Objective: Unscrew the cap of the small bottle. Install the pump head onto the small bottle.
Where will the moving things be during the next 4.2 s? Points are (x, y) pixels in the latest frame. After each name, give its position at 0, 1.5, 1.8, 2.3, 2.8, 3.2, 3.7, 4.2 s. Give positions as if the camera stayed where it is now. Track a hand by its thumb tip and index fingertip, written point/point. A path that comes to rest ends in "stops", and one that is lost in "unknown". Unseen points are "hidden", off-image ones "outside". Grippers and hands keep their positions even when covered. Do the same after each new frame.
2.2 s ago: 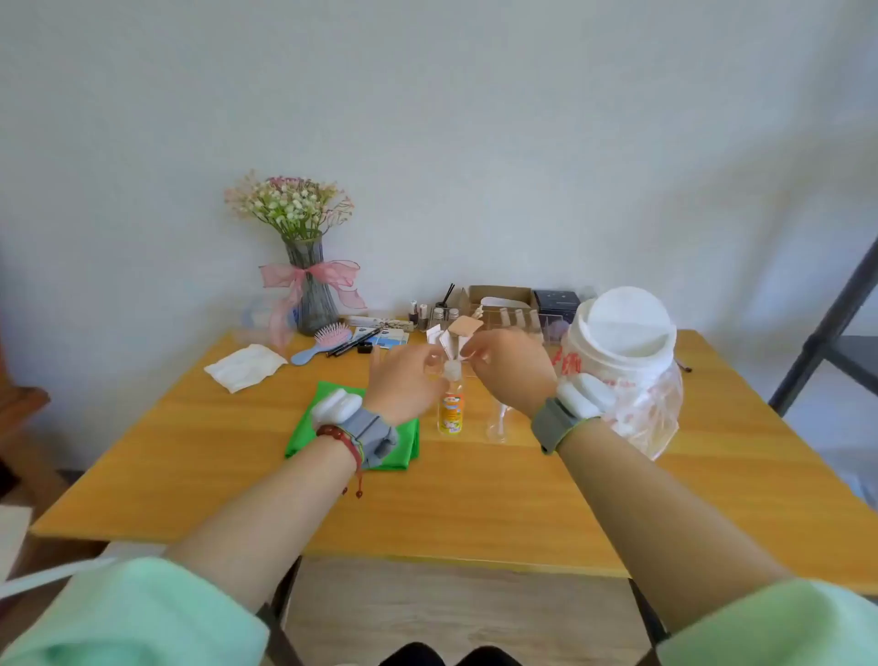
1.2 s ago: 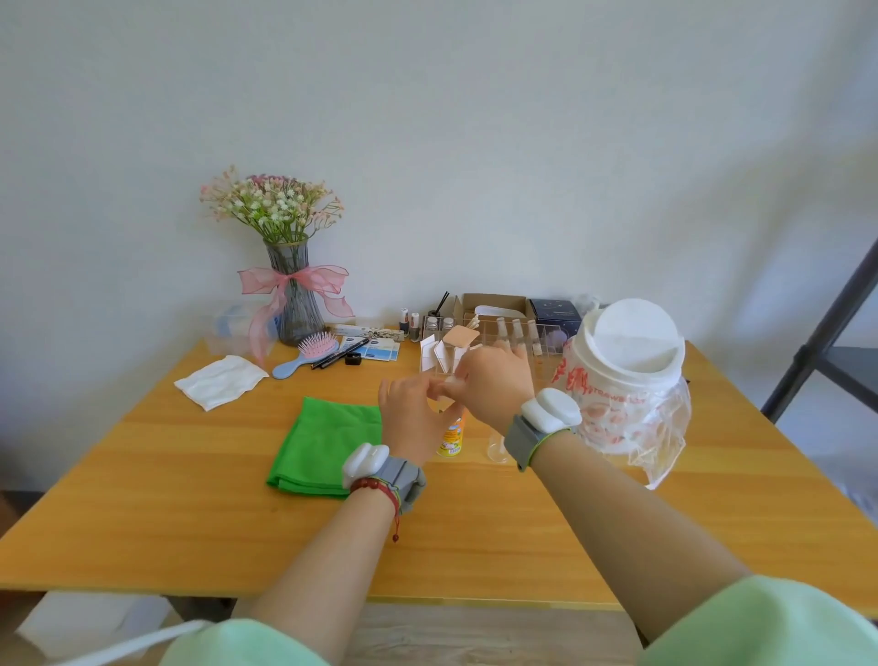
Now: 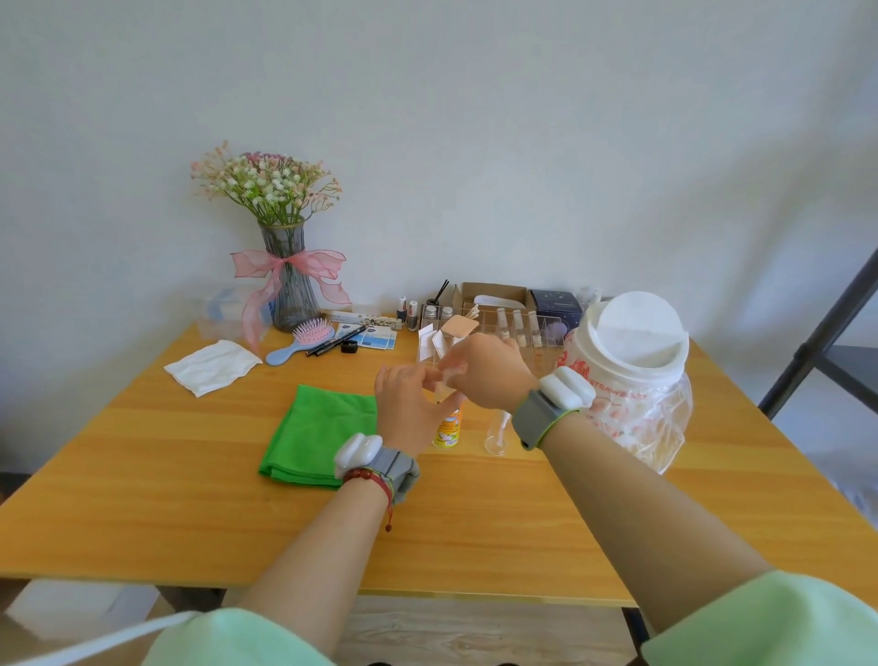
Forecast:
small translucent cap: hidden (454, 373) (454, 374) (454, 373) (459, 359) (464, 347) (479, 368) (487, 464)
left hand: (463, 388)/(444, 383) (462, 388)/(445, 378) (464, 387)/(440, 380) (464, 387)/(440, 383) (463, 387)/(441, 377) (470, 385)/(445, 374) (457, 378)/(444, 359) (481, 414)/(488, 399)
right hand: (453, 368)/(437, 368) (443, 368)/(446, 369) (453, 372)/(436, 369) (448, 374)/(433, 368) (435, 372)/(467, 375) (457, 350)/(452, 338) (474, 379)/(470, 350) (491, 465)/(477, 446)

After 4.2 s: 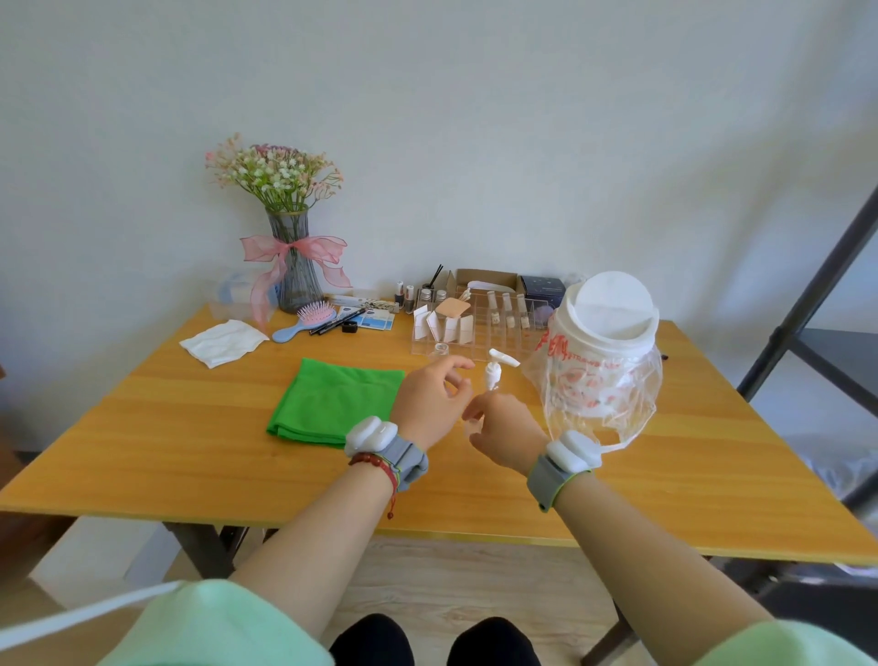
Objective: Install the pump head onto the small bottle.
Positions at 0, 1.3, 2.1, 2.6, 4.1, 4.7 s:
white pump head: (495, 367) (495, 362) (494, 364) (493, 358) (499, 355) (504, 329)
left hand: (467, 378)/(473, 366) (505, 389)/(486, 377) (503, 390)/(483, 393) (502, 390)/(479, 387) (499, 388)/(484, 378) (507, 387)/(477, 363)
right hand: (476, 427)/(464, 412) (480, 367)/(500, 365) (490, 370)/(468, 347) (495, 354)/(482, 349) (483, 370)/(497, 351) (488, 340)/(507, 312)

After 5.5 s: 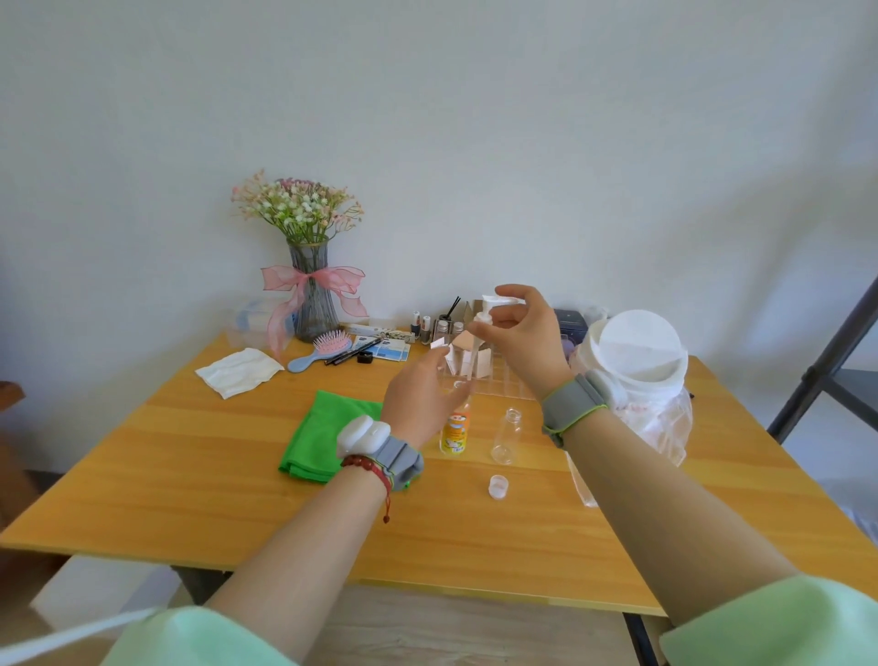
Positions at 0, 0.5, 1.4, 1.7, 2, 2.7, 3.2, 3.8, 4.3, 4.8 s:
white pump head: (487, 312) (471, 325) (464, 374) (462, 376) (459, 377) (463, 378) (459, 378) (460, 378) (463, 376) (475, 362)
left hand: (474, 381)/(447, 343) (470, 413)/(453, 380) (471, 412)/(456, 390) (471, 411)/(453, 386) (470, 413)/(453, 386) (470, 411)/(451, 387) (471, 412)/(453, 390) (469, 413)/(454, 390) (473, 412)/(460, 386) (485, 424)/(462, 410)
right hand: (467, 322)/(497, 290) (456, 336)/(483, 302) (444, 388)/(460, 369) (450, 391)/(462, 383) (455, 396)/(465, 356) (459, 396)/(484, 344) (451, 390)/(456, 388) (450, 383)/(461, 379) (450, 379)/(463, 377) (461, 369)/(492, 333)

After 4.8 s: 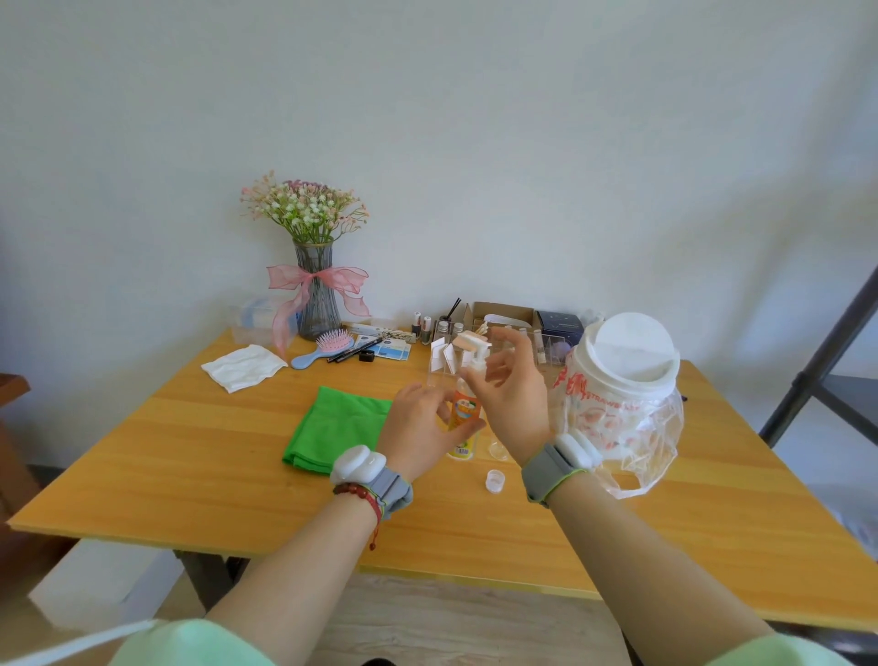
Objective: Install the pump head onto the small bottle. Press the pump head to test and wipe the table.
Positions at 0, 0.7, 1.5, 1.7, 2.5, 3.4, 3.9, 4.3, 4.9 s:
small bottle with yellow-orange label: (465, 416) (485, 442) (508, 447) (506, 446) (507, 448) (505, 453) (512, 433) (519, 435) (523, 439)
white pump head: (475, 358) (495, 374) (505, 394) (503, 391) (506, 383) (502, 393) (513, 367) (520, 368) (525, 374)
folded green cloth: (348, 431) (348, 431) (348, 431) (348, 431) (348, 431) (348, 431) (355, 434) (354, 432) (417, 452)
left hand: (483, 418)/(462, 405) (472, 422)/(473, 418) (416, 393)/(422, 395) (416, 390)/(422, 393) (413, 386)/(421, 389) (410, 388)/(418, 390) (404, 435)/(399, 405) (390, 437)/(391, 427) (465, 465)/(468, 449)
right hand: (461, 365)/(491, 331) (474, 393)/(500, 339) (493, 410)/(498, 372) (489, 407)/(498, 364) (492, 404)/(500, 348) (491, 413)/(494, 371) (497, 388)/(524, 332) (501, 389)/(526, 338) (506, 394)/(530, 348)

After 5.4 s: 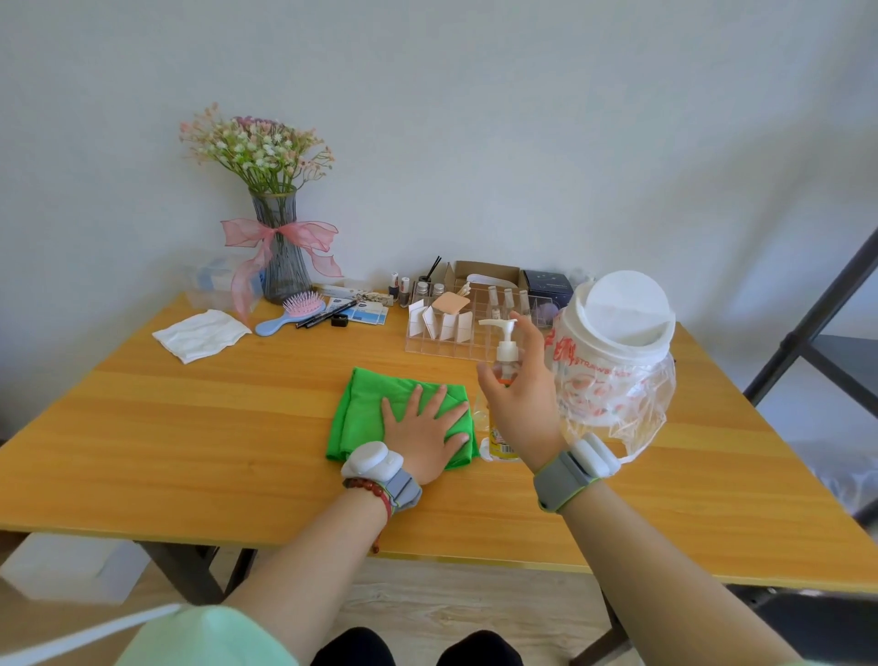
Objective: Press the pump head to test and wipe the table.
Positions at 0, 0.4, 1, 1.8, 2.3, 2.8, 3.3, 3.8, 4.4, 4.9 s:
small bottle with yellow-orange label: (503, 411) (504, 414) (505, 413) (506, 412) (501, 415) (502, 411) (503, 411) (494, 407) (496, 411) (478, 416)
white pump head: (506, 342) (506, 346) (508, 342) (508, 345) (503, 344) (504, 341) (504, 341) (496, 339) (496, 343) (477, 344)
folded green cloth: (401, 419) (388, 416) (396, 425) (395, 409) (393, 437) (395, 421) (392, 398) (403, 408) (388, 403) (362, 421)
left hand: (466, 429)/(465, 397) (444, 408)/(441, 380) (460, 432)/(459, 398) (451, 428)/(465, 405) (438, 469)/(462, 452) (448, 444)/(467, 433) (452, 408)/(453, 378) (456, 434)/(472, 415) (448, 413)/(450, 383) (413, 410)/(416, 394)
right hand: (483, 361)/(509, 314) (483, 365)/(510, 317) (484, 363)/(511, 314) (483, 364)/(510, 316) (477, 364)/(506, 315) (479, 361)/(506, 312) (480, 361)/(506, 310) (470, 358)/(498, 308) (471, 363)/(499, 313) (453, 367)/(477, 312)

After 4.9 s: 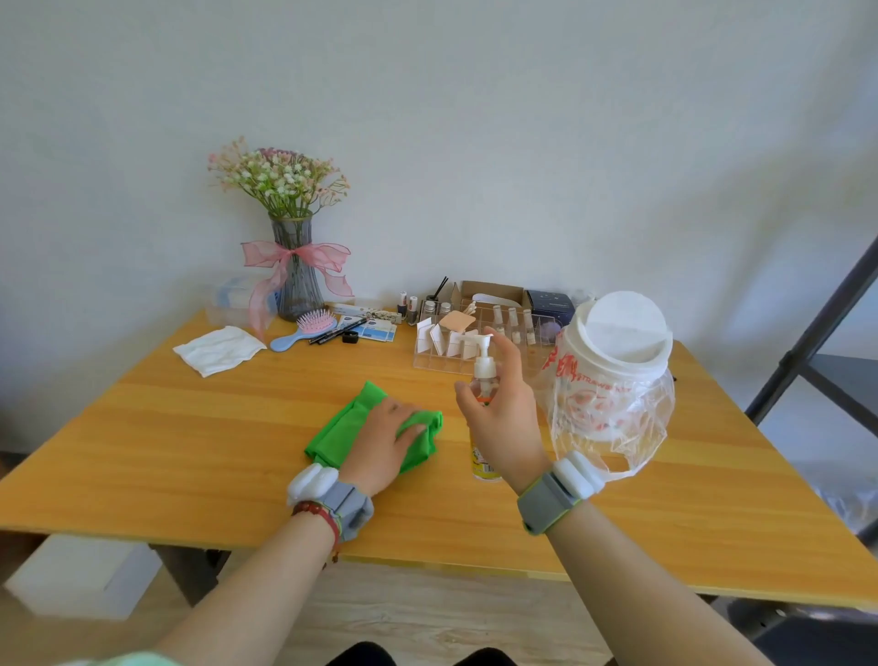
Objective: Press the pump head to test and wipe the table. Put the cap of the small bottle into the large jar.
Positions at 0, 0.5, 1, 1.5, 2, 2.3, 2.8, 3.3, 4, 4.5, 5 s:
small bottle with yellow-orange label: (484, 427) (474, 430) (469, 435) (467, 432) (459, 417) (454, 412) (439, 411) stops
small translucent cap: hidden hidden hidden hidden hidden hidden hidden hidden (494, 462) (511, 440) (518, 402)
white pump head: (483, 358) (474, 360) (467, 366) (466, 364) (470, 360) (466, 358) (447, 366) (440, 363) stops
folded green cloth: (373, 431) (322, 383) (338, 417) (332, 417) stops
left hand: (421, 422)/(424, 407) (353, 359)/(364, 341) (390, 410)/(390, 389) (404, 415)/(391, 375) (422, 414)/(431, 389) (457, 418)/(457, 385) (446, 402)/(438, 382) (445, 401)/(433, 377) (486, 416)/(493, 394) (500, 420)/(487, 380) (507, 420)/(494, 397)
right hand: (460, 380)/(483, 328) (451, 380)/(472, 329) (445, 386)/(467, 335) (441, 386)/(465, 337) (439, 378)/(458, 352) (435, 378)/(450, 371) (435, 389)/(446, 369) (437, 392)/(443, 367) (490, 448)/(506, 429) (510, 439)/(512, 425) (515, 407)/(512, 380)

